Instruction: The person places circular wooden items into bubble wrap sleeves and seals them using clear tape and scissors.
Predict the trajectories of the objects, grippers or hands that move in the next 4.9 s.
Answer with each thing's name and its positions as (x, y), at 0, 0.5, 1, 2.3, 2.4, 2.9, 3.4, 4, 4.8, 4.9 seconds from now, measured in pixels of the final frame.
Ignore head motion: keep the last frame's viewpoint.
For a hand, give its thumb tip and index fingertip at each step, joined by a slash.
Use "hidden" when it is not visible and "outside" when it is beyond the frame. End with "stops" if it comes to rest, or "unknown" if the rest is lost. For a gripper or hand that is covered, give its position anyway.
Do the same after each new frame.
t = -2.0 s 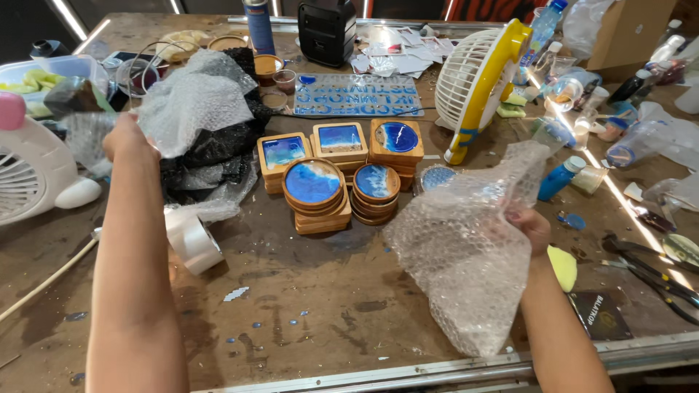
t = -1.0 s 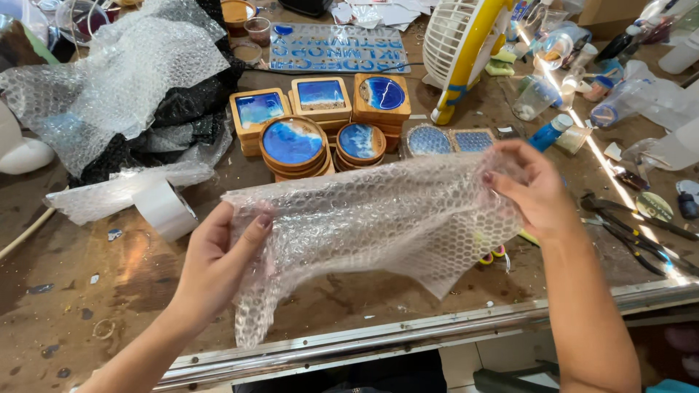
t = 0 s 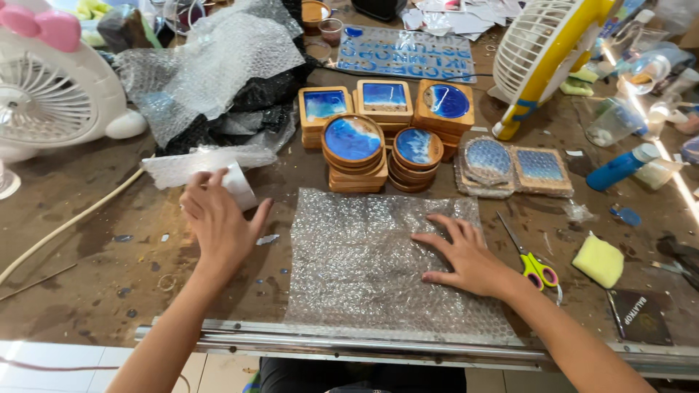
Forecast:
roll of clear tape: (233, 188) (212, 194) (204, 234) (394, 227) (395, 228) (396, 229) (394, 231) (393, 225) (399, 217) (399, 218)
small triangular bubble wrap piece: (197, 166) (206, 164) (211, 192) (219, 192) stops
left hand: (266, 206)/(225, 170) (221, 200)/(176, 176) (174, 250)/(144, 214) (406, 215)/(410, 194) (408, 216)/(414, 190) (404, 207)/(403, 204) (402, 188)/(399, 197) (410, 206)/(405, 190) (397, 207)/(411, 181) (398, 208)/(411, 181)
right hand: (418, 279)/(414, 240) (398, 244)/(392, 232) (266, 195)/(254, 196) (395, 245)/(415, 191) (396, 248)/(417, 191) (395, 244)/(417, 193) (406, 221)/(417, 194) (409, 185)/(412, 186) (418, 181)/(419, 184) (416, 183)/(418, 185)

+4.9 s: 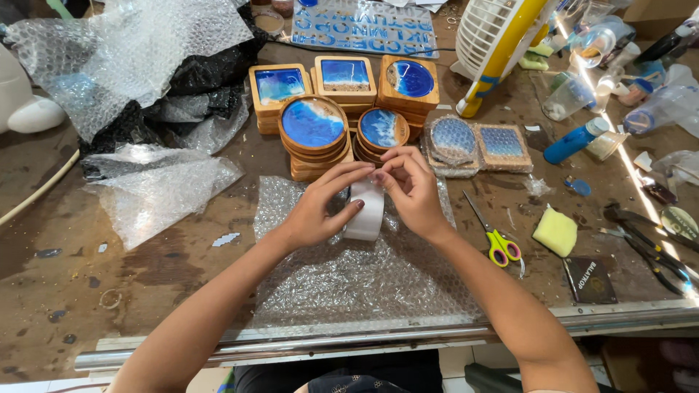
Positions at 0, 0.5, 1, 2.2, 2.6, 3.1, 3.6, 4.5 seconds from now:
yellow-green handled scissors: (494, 236) (494, 236) (494, 236) (494, 236) (492, 235) (502, 221) (433, 204) (418, 194)
left hand: (363, 200)/(375, 170) (381, 219)/(359, 165) (383, 219)/(356, 176) (375, 220)/(376, 174) (378, 217)/(373, 173) (369, 214)/(376, 179) (372, 218)/(375, 179) (371, 219)/(374, 178)
right hand: (381, 170)/(383, 172) (373, 184)/(382, 185) (380, 172)/(391, 174) (482, 164)/(492, 147) (500, 259)/(513, 246) (498, 233)/(494, 213) (440, 258)/(429, 203) (427, 237)/(434, 202)

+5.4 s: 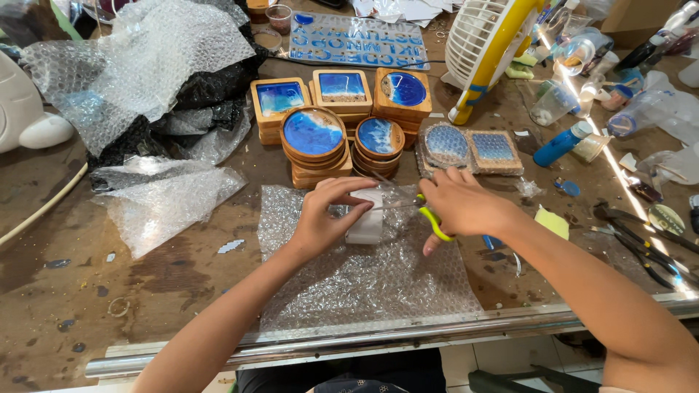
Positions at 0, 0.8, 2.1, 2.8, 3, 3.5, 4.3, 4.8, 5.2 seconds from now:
yellow-green handled scissors: (419, 205) (419, 164) (325, 235) (424, 183) (414, 191) (425, 189) (407, 210) stops
left hand: (370, 205)/(374, 185) (369, 206)/(363, 162) (371, 205)/(358, 171) (366, 199)/(355, 174) (367, 199)/(354, 176) (372, 203)/(362, 179) (373, 204)/(360, 180) (371, 202)/(364, 180) (370, 201)/(372, 177)
right hand: (425, 259)/(429, 199) (382, 194)/(404, 177) (314, 244)/(331, 230) (399, 226)/(410, 195) (375, 223)/(400, 204) (393, 209)/(404, 194) (410, 246)/(415, 199) (415, 239)/(420, 204) (425, 223)/(421, 206)

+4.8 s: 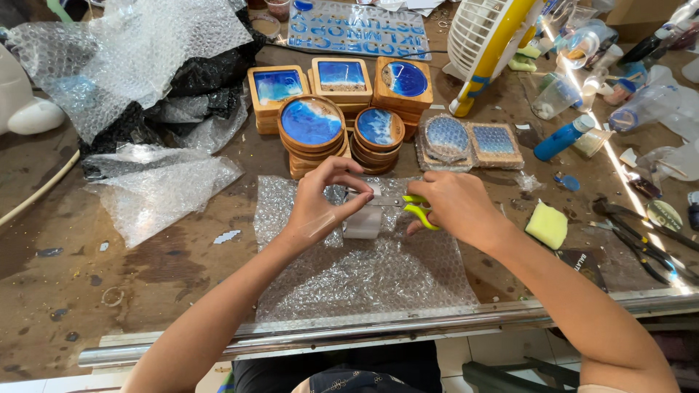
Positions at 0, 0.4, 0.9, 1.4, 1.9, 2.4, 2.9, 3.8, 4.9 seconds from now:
yellow-green handled scissors: (405, 205) (406, 205) (403, 207) (418, 187) (397, 170) (395, 163) (280, 198) (282, 204) (386, 180)
left hand: (369, 195)/(362, 172) (368, 193)/(371, 169) (366, 181)/(376, 177) (348, 175)/(362, 164) (357, 180)/(363, 164) (353, 186)/(356, 157) (354, 206)/(351, 185) (356, 205)/(347, 184) (368, 207)/(355, 161)
right hand: (414, 233)/(419, 198) (423, 217)/(420, 199) (402, 237)/(411, 195) (388, 202)/(405, 186) (363, 188)/(383, 173) (371, 178)/(388, 163) (290, 232)/(296, 200) (302, 233)/(301, 195) (365, 197)/(383, 181)

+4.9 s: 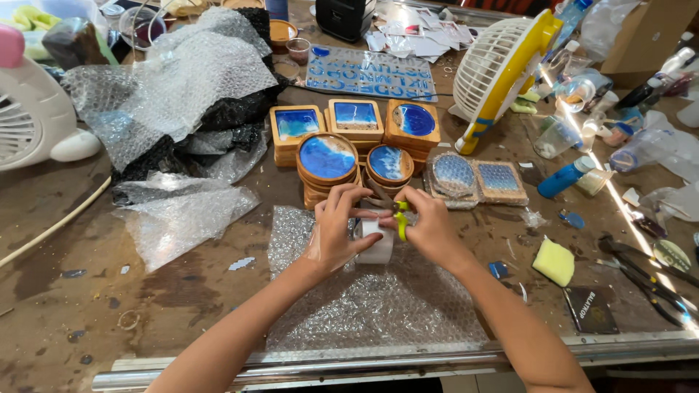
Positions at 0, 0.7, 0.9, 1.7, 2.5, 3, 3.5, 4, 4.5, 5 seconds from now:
roll of clear tape: (375, 240) (378, 228) (375, 223) (380, 229) (355, 220) (356, 224) (356, 227) (361, 227) stops
yellow-green handled scissors: (398, 210) (401, 232) (403, 250) (416, 250) (404, 188) (396, 186) (449, 178) (441, 208) (415, 198) (416, 200)
left hand: (380, 235)/(369, 192) (386, 252)/(382, 202) (380, 243)/(377, 199) (380, 258)/(392, 210) (379, 233)/(375, 190) (388, 200)/(381, 191) (382, 198)/(376, 195) (385, 190)/(377, 186) (383, 192)/(377, 189) (388, 196)/(385, 192)
right hand: (378, 225)/(395, 211) (393, 225)/(405, 233) (390, 231)/(407, 247) (396, 230)/(416, 247) (383, 192)/(407, 186) (387, 196)/(399, 185) (428, 221)/(421, 187) (435, 252)/(431, 193) (424, 241)/(414, 187) (430, 238)/(432, 199)

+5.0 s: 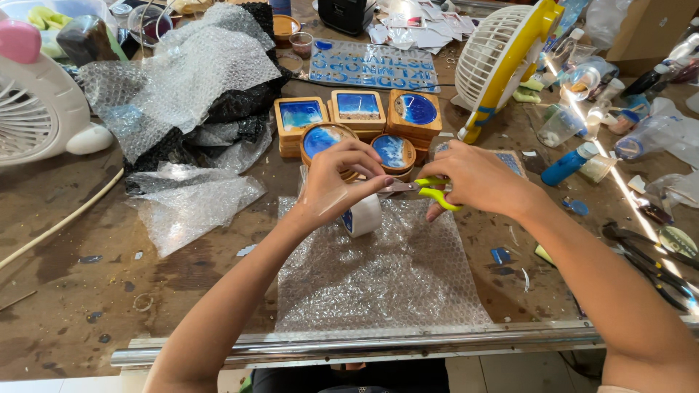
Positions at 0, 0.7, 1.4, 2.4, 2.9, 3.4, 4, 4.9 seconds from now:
right hand: (430, 223)/(432, 185) (424, 236)/(432, 193) (433, 245)/(430, 183) (429, 232)/(438, 190) (427, 227)/(439, 187) (421, 238)/(428, 191) (424, 242)/(436, 193) (414, 237)/(419, 190)

